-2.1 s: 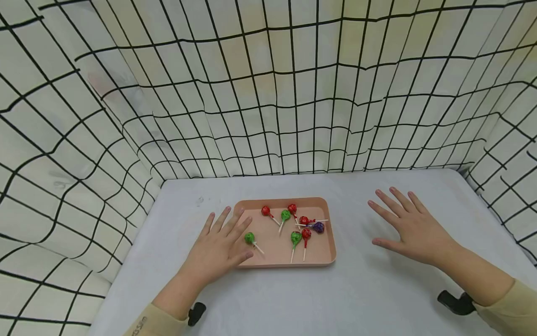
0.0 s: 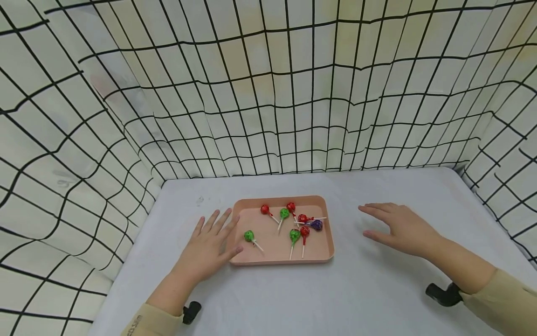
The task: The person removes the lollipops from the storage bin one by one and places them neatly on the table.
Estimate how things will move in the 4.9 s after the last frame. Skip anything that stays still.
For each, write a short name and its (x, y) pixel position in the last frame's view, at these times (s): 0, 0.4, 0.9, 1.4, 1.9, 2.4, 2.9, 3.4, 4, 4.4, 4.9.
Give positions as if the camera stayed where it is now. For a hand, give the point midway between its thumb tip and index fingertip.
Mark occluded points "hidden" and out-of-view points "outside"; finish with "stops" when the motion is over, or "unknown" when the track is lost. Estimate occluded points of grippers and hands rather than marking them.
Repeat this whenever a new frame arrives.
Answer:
right hand: (349, 220) (336, 219) (315, 219) (299, 222) (295, 231) (293, 234) (291, 235) stops

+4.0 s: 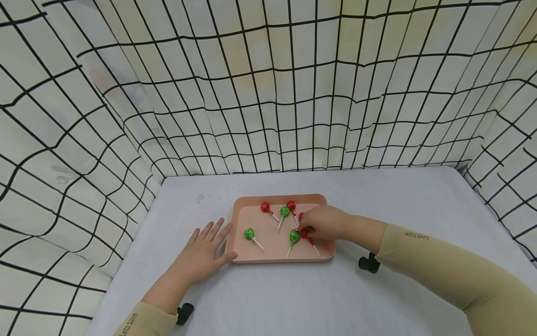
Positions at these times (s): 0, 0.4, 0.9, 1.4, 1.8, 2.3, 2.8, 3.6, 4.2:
red lollipop: (309, 239) (310, 241) (310, 241) (310, 238) (314, 230) (320, 223) (343, 214) (351, 222) (347, 223)
right hand: (292, 235) (291, 237) (292, 237) (294, 233) (297, 224) (306, 216) (329, 210) (336, 218) (333, 218)

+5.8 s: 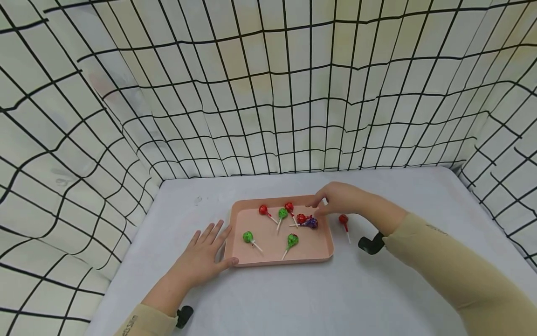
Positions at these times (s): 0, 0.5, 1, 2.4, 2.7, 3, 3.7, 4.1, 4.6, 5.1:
green lollipop: (290, 243) (290, 243) (290, 243) (297, 241) (296, 240) (296, 239) (297, 240) (297, 234) (301, 223) (325, 210)
right hand: (300, 212) (287, 218) (284, 234) (284, 239) (284, 237) (284, 238) (285, 239) (283, 231) (287, 219) (312, 207)

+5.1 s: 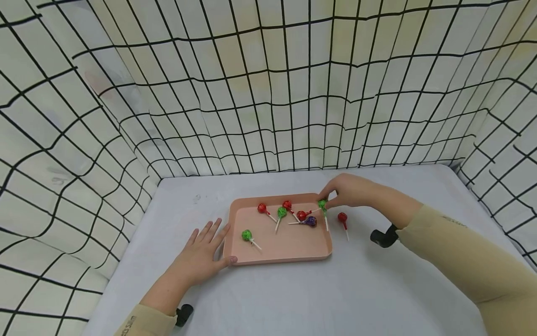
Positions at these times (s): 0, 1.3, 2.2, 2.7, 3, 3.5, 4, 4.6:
green lollipop: (324, 209) (354, 220) stops
right hand: (311, 205) (340, 216) (338, 210) (331, 204) (319, 205) (301, 211) (298, 220) (298, 223)

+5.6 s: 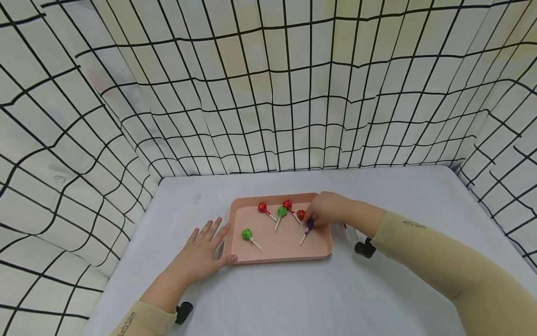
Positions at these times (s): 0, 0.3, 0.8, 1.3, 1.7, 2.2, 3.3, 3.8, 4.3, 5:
purple lollipop: (308, 228) (310, 227) (309, 227) (310, 230) (311, 229) (310, 229) (312, 227) (314, 218) (327, 208) (365, 212)
right hand: (297, 224) (297, 220) (298, 225) (297, 226) (295, 226) (295, 224) (295, 224) (298, 214) (313, 205) (351, 208)

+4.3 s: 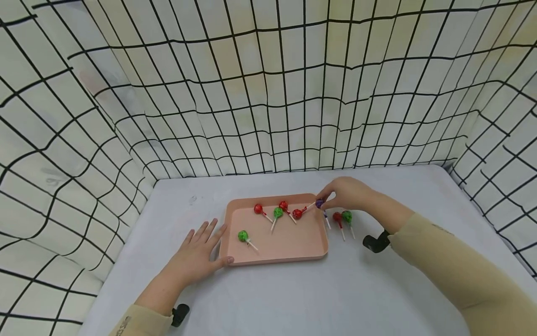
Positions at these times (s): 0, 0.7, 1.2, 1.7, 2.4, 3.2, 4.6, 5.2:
purple lollipop: (322, 208) (360, 212) (359, 217) (358, 218) (358, 218) (358, 218) hidden hidden
right hand: (308, 205) (346, 208) (344, 214) (343, 213) (342, 210) (310, 205) (286, 215) (286, 219)

